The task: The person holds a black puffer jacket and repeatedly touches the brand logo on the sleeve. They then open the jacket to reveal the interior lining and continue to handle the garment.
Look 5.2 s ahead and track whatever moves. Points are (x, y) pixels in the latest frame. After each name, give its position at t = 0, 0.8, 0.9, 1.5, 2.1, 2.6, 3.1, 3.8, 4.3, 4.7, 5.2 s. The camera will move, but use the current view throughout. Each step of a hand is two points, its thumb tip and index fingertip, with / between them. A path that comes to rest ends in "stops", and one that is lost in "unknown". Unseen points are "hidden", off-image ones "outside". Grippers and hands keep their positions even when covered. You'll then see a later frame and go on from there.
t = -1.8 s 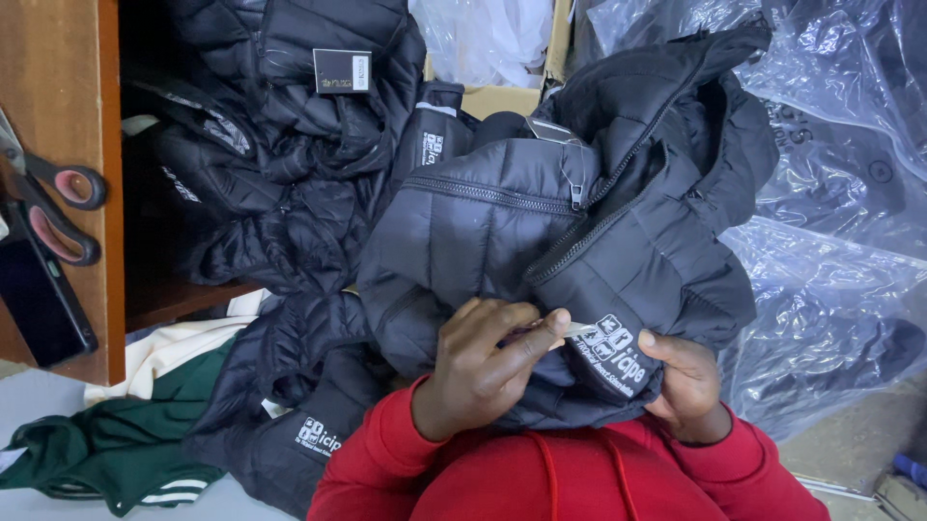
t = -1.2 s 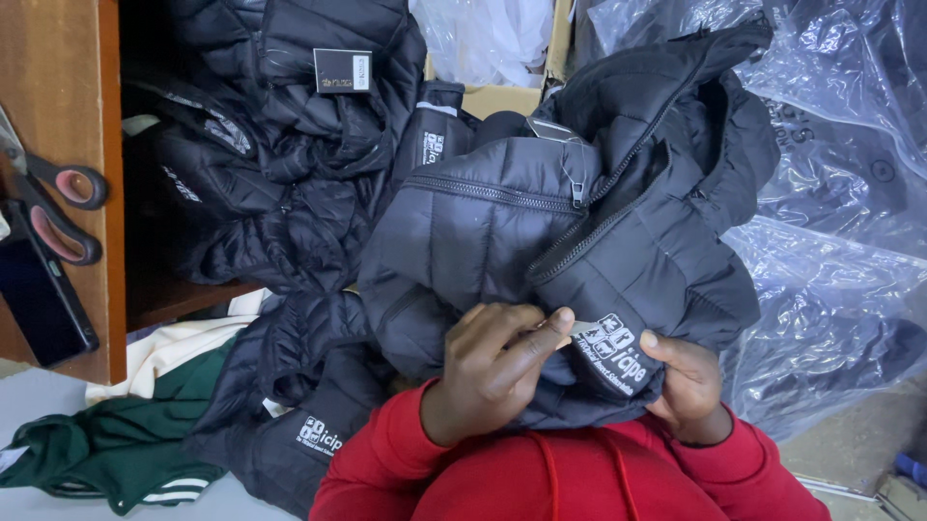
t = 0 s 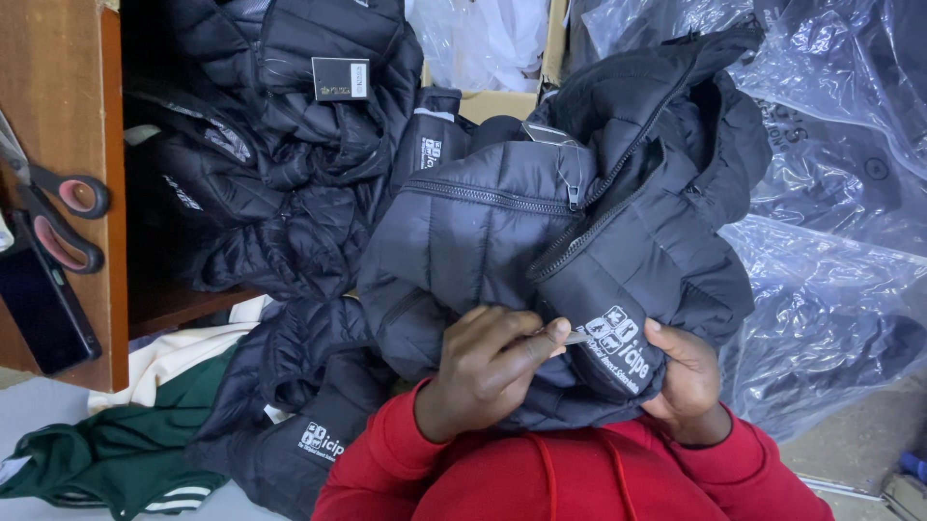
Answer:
small metal thread snips: (568, 339) (572, 336) (573, 336) (565, 339) (567, 335) (586, 338) (579, 342) (582, 339) (587, 331) (588, 331) (581, 343)
left hand: (556, 346)/(569, 334) (557, 349)/(568, 332) (561, 347)/(569, 334) (565, 351)/(579, 330) (559, 348)/(566, 333) (577, 357)/(583, 337) (580, 356)/(580, 329) (584, 360)/(578, 332) (580, 350)/(578, 328) (583, 355)/(580, 325) (576, 363)/(576, 331)
right hand: (647, 332)/(606, 317) (644, 330)/(604, 319) (645, 329)/(605, 315) (641, 337)/(610, 313) (634, 336)/(614, 296) (628, 334)/(618, 287) (621, 368)/(622, 339) (620, 357)/(622, 325) (617, 362)/(618, 326) (614, 371)/(622, 337) (634, 333)/(607, 318)

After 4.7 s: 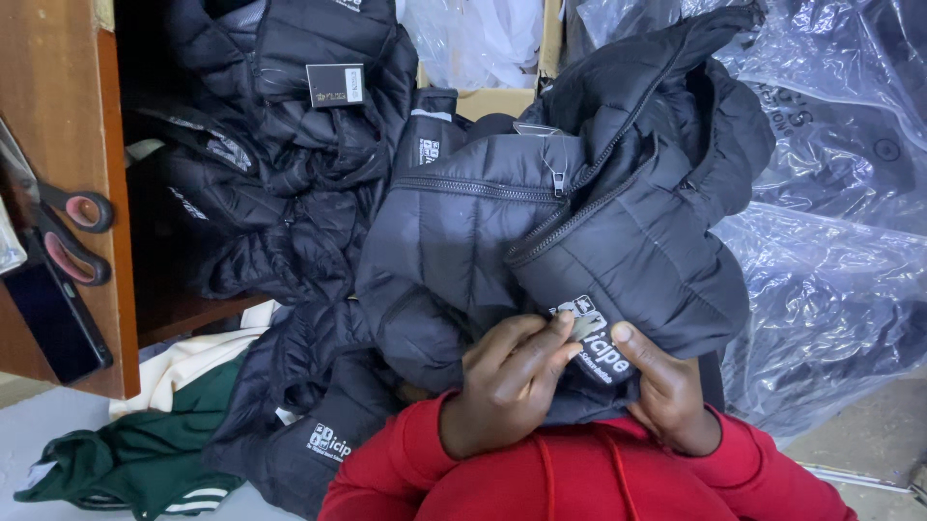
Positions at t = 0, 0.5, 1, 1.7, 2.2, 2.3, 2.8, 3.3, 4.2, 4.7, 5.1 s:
small metal thread snips: (578, 330) (571, 342) (569, 341) (558, 341) (560, 330) (546, 358) (550, 347) (554, 336) (558, 329) stops
left hand: (575, 353)/(569, 324) (567, 362)/(566, 330) (570, 363)/(563, 328) (562, 353)/(557, 333) (563, 350)/(555, 324) (573, 376)/(552, 334) (541, 445)/(580, 444) (577, 361)/(562, 286) (552, 344)/(571, 309) (545, 335)/(565, 307) (547, 334)/(568, 306)
right hand: (611, 368)/(618, 334) (630, 329)/(603, 315) (633, 333)/(625, 284) (631, 339)/(585, 333) (630, 337)/(585, 331) (624, 341)/(593, 349) (620, 336)/(600, 342) (631, 341)/(607, 335) (624, 339)/(607, 298) (621, 335)/(603, 291) (621, 337)/(589, 313)

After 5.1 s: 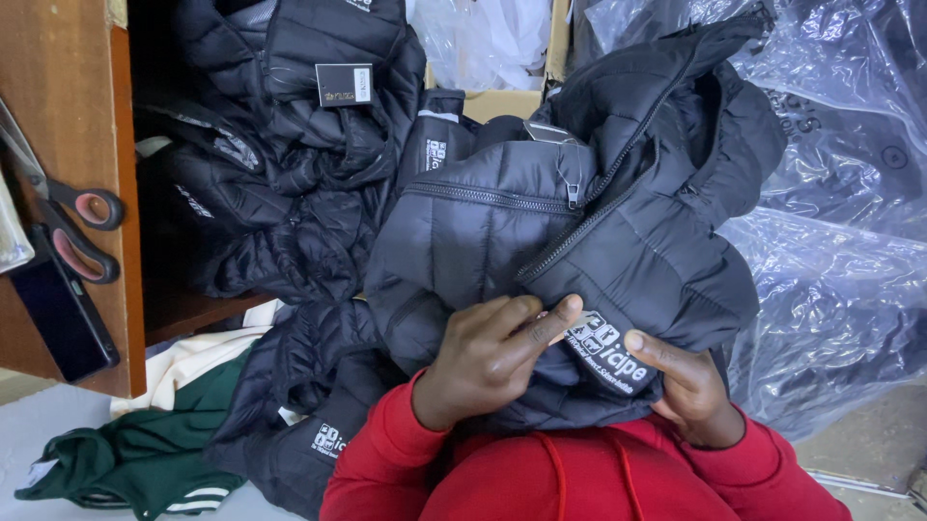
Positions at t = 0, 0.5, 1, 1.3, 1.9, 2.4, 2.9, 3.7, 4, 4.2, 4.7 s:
small metal thread snips: (562, 330) (565, 329) (566, 329) (569, 327) (570, 332) (579, 339) (576, 339) (571, 341) (577, 342) (579, 344) hidden
left hand: (556, 337)/(579, 309) (564, 335)/(580, 307) (562, 333)/(579, 308) (564, 341)/(576, 308) (566, 349)/(575, 314) (576, 348)/(589, 319) (569, 348)/(587, 325) (557, 350)/(586, 334) (576, 354)/(590, 327) (560, 348)/(590, 323) (505, 349)/(506, 287)
right hand: (629, 341)/(596, 316) (630, 342)/(609, 298) (630, 341)/(606, 303) (629, 342)/(611, 298) (624, 342)/(598, 324) (626, 338)/(617, 291) (626, 341)/(615, 293) (627, 347)/(615, 310) (629, 345)/(618, 299) (629, 342)/(616, 297) (643, 325)/(621, 319)

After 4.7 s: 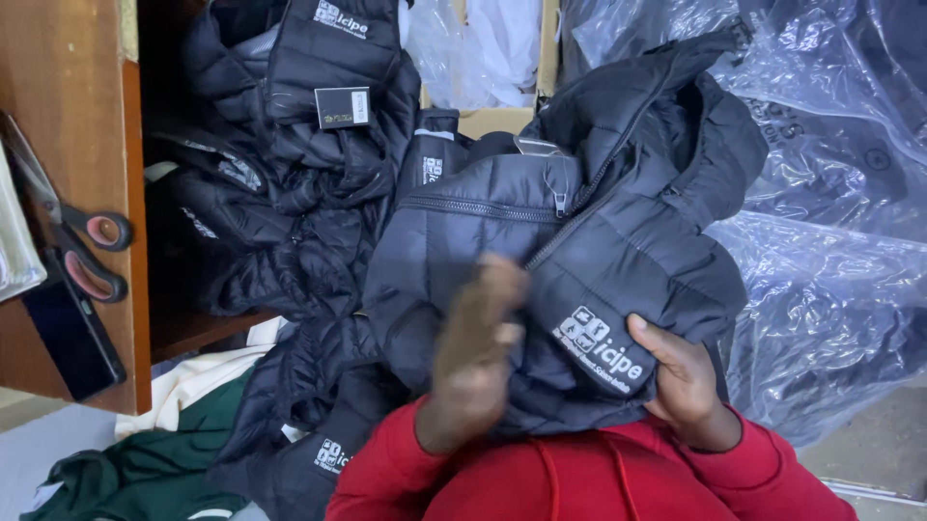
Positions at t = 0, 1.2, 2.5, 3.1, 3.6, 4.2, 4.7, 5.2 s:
black puffer jacket with white logo: (562, 242) (537, 244) (537, 246) (545, 245) (551, 247) (557, 241) (559, 229) (547, 240)
left hand: (497, 352)/(496, 291) (545, 385)/(546, 340) (548, 367)/(550, 341) (544, 366)/(548, 342) (578, 444)/(593, 409) (572, 397)/(564, 329) (562, 385)/(566, 341) (576, 495)/(626, 493)
right hand: (637, 328)/(615, 323) (625, 357)/(595, 350) (630, 350)/(597, 325) (629, 356)/(592, 346) (627, 340)/(602, 313) (622, 343)/(621, 302) (631, 336)/(631, 294) (653, 327)/(635, 304)

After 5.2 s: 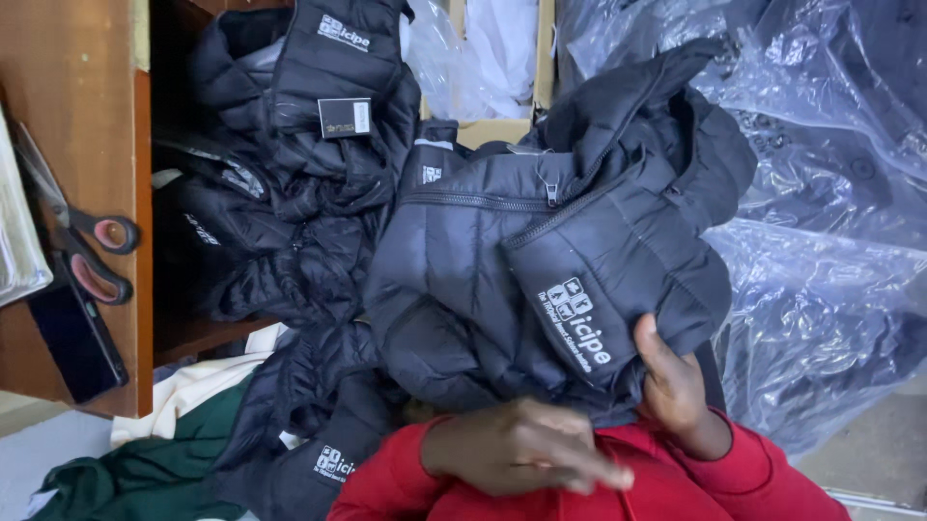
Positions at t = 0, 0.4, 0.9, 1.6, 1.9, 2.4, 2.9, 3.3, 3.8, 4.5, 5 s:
black puffer jacket with white logo: (550, 239) (544, 246) (543, 261) (574, 308) (397, 420) (340, 447) (274, 458) stops
black puffer jacket with silver lining: (380, 217) (380, 217) (380, 217) (380, 217) (380, 217) (380, 217) (380, 217) (357, 254) (311, 348) (523, 216) (545, 248)
small metal thread snips: hidden hidden hidden hidden outside (366, 385) (326, 320) (390, 259) (438, 302) (600, 449) (610, 410)
left hand: (579, 489)/(627, 487) (607, 392)/(633, 360) (510, 218)/(523, 186) (509, 298)/(530, 283) outside (384, 410)/(396, 384) (301, 348)/(313, 345) (382, 256)/(378, 247) (398, 403)/(370, 411) (625, 437)/(608, 436) (590, 417)/(597, 416)
right hand: (650, 330)/(633, 309) (632, 358)/(631, 306) (626, 312)/(608, 315) (708, 345)/(709, 309) (560, 346)/(562, 252) (431, 452)/(411, 433) (500, 341)/(482, 330) (532, 356)/(514, 341) (512, 416)/(477, 407) (624, 373)/(614, 386) (726, 389)/(729, 420)

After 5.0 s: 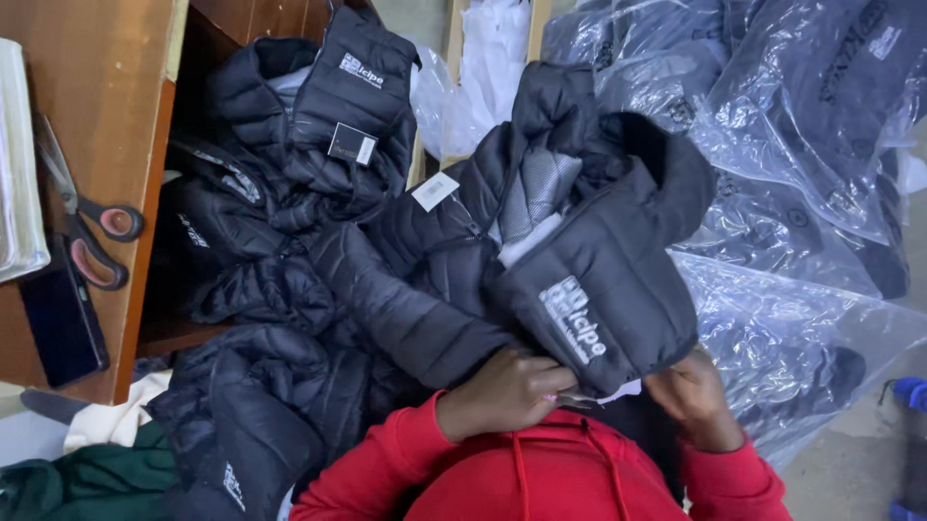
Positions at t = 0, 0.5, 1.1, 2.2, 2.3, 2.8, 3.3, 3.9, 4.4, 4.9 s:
black puffer jacket with silver lining: (521, 246) (514, 284) (500, 273) (511, 261) (512, 262) (508, 263) (513, 263) (507, 262) (534, 244) (540, 248)
small metal thread snips: (575, 398) (570, 444) (542, 357) (559, 361) (561, 358) (542, 360) (532, 359) (456, 328) (485, 330) hidden
left hand: (557, 405)/(563, 403) (559, 445)/(576, 440) (552, 397)/(536, 335) (554, 379)/(554, 343) (551, 375)/(556, 341) (535, 370)/(546, 346) (534, 366)/(542, 343) (505, 331)/(475, 349) (515, 325)/(492, 354) (529, 347)/(504, 283)
right hand: (677, 384)/(681, 412) (591, 363)/(573, 370) (632, 382)/(608, 321) (630, 383)/(595, 330) (629, 383)/(597, 330) (624, 383)/(594, 331) (622, 382)/(587, 332) (592, 382)/(582, 357) (564, 390)/(564, 313) (584, 332)/(580, 350)

